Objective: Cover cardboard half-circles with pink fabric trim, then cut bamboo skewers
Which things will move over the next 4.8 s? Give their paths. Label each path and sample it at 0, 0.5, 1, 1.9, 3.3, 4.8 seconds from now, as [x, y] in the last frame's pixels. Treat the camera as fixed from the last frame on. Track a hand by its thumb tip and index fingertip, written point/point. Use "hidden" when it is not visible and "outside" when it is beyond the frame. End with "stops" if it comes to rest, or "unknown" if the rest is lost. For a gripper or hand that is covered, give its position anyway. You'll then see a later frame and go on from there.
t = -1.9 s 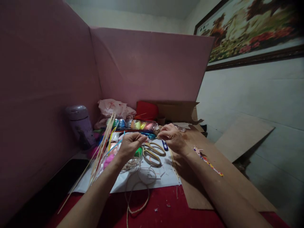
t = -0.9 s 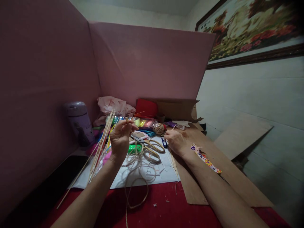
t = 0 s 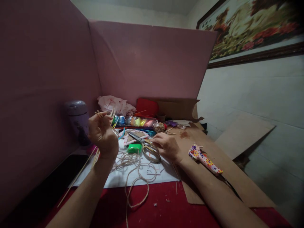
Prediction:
short bamboo skewer piece: [101, 115] [134, 124] [134, 123] [143, 132] hidden hidden
short bamboo measuring stick: hidden hidden hidden [146, 133] [168, 145] [156, 126]
left hand: [107, 116]/[108, 114] [141, 127]/[140, 129] [141, 128]/[141, 130] [148, 134]/[148, 136] [144, 135]/[146, 135] [119, 109]/[117, 108]
right hand: [153, 144]/[150, 144] [145, 147]/[144, 146] [152, 152]/[152, 148] [144, 147]/[146, 150] [172, 150]/[175, 155] [157, 136]/[157, 141]

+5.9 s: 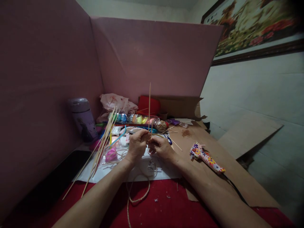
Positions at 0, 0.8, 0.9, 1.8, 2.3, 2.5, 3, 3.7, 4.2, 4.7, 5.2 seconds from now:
gold-handled scissors: [153, 138] [153, 138] [153, 138] [153, 138] [153, 138] [153, 138] [153, 138] [153, 140] [162, 134] [161, 131] [157, 134]
bamboo skewer: [149, 118] [148, 120] [147, 120] [148, 119] [148, 119] [150, 119] [147, 120] [146, 120] [139, 121] [141, 121] [144, 125]
left hand: [149, 135]/[150, 137] [149, 135]/[150, 136] [150, 134]/[150, 135] [151, 132]/[152, 134] [153, 128]/[152, 132] [153, 131]/[153, 134] [152, 131]/[151, 133] [152, 129]/[149, 132] [145, 124]/[143, 127] [143, 126]/[140, 131] [145, 128]/[141, 136]
right hand: [150, 145]/[149, 147] [149, 148]/[147, 149] [149, 148]/[147, 149] [151, 150]/[148, 151] [151, 150]/[148, 151] [151, 151]/[148, 151] [161, 138]/[156, 138] [160, 143]/[155, 135] [162, 140]/[159, 130] [162, 137]/[160, 135] [157, 143]/[157, 136]

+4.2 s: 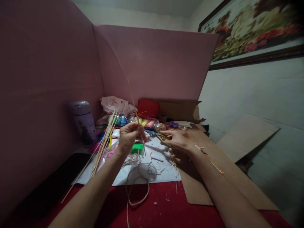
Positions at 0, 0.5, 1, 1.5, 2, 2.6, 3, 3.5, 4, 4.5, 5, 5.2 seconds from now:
gold-handled scissors: [161, 136] [161, 134] [158, 136] [157, 137] [156, 138] stops
bamboo skewer: [139, 124] [141, 123] [144, 128] [146, 129] [146, 130] [146, 129] [146, 128] [145, 128] [143, 128] [142, 129] stops
left hand: [145, 127]/[143, 130] [143, 129]/[140, 133] [145, 131]/[141, 139] [146, 131]/[143, 140] [147, 133]/[143, 140] [145, 134]/[142, 140] [143, 132]/[141, 139] [142, 132]/[138, 140] [143, 131]/[138, 140] [144, 130]/[140, 138] [144, 133]/[138, 138] [143, 133]/[137, 138]
right hand: [162, 143]/[159, 133] [161, 140]/[159, 137] [157, 145]/[157, 139] [156, 146]/[156, 140] [155, 146]/[155, 144] [153, 146]/[155, 144] [152, 145]/[154, 143] [152, 146]/[152, 142] stops

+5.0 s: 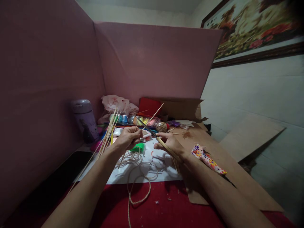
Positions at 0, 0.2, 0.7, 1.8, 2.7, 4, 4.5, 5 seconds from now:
gold-handled scissors: [157, 138] [156, 138] [156, 138] [151, 140] [148, 146] stops
bamboo skewer: [143, 129] [142, 130] [142, 130] hidden [153, 134] [150, 137] [144, 128] hidden
right hand: [151, 147]/[154, 142] [152, 147]/[152, 141] [152, 148]/[151, 141] [156, 146]/[151, 137] [159, 134]/[156, 129] [155, 140]/[156, 142] [165, 129]/[164, 131] [170, 135]/[168, 137]

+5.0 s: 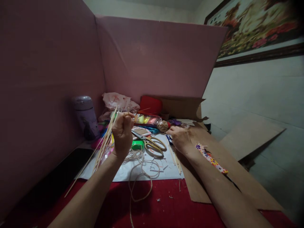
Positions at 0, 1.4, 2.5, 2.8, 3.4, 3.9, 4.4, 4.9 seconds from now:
bamboo skewer: hidden hidden hidden hidden [91, 77] [143, 116] [148, 118] [147, 119]
short bamboo measuring stick: hidden [168, 140] [167, 140] [166, 140] [158, 127] [154, 127] [149, 137] [149, 137]
right hand: [172, 134]/[169, 136] [175, 147]/[177, 154] [171, 142]/[172, 146] [170, 143]/[171, 147] [159, 133]/[161, 140] [149, 143]/[151, 146] [151, 149]/[149, 152] [152, 152]/[150, 152]

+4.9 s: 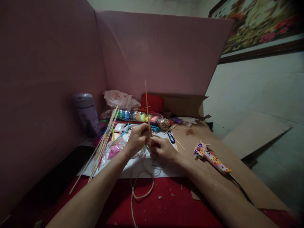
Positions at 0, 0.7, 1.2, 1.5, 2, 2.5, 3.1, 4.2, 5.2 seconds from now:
gold-handled scissors: [149, 144] [149, 144] [149, 144] [149, 144] [149, 144] [155, 143] [172, 123] [164, 130] [162, 132]
bamboo skewer: [148, 117] [151, 116] [152, 116] [151, 116] [150, 117] [154, 116] [151, 117] [149, 121] [146, 124]
left hand: [152, 132]/[152, 133] [155, 131]/[154, 135] [156, 127]/[157, 131] [157, 127]/[156, 133] [155, 129]/[155, 133] [158, 129]/[155, 135] [154, 125]/[151, 132] [150, 123]/[145, 133] [147, 125]/[142, 133]
right hand: [153, 150]/[152, 150] [152, 149]/[152, 151] [150, 149]/[152, 153] [149, 150]/[150, 152] [159, 141]/[156, 142] [156, 146]/[155, 139] [162, 129]/[164, 129] [160, 142]/[158, 134] [156, 143]/[156, 139]

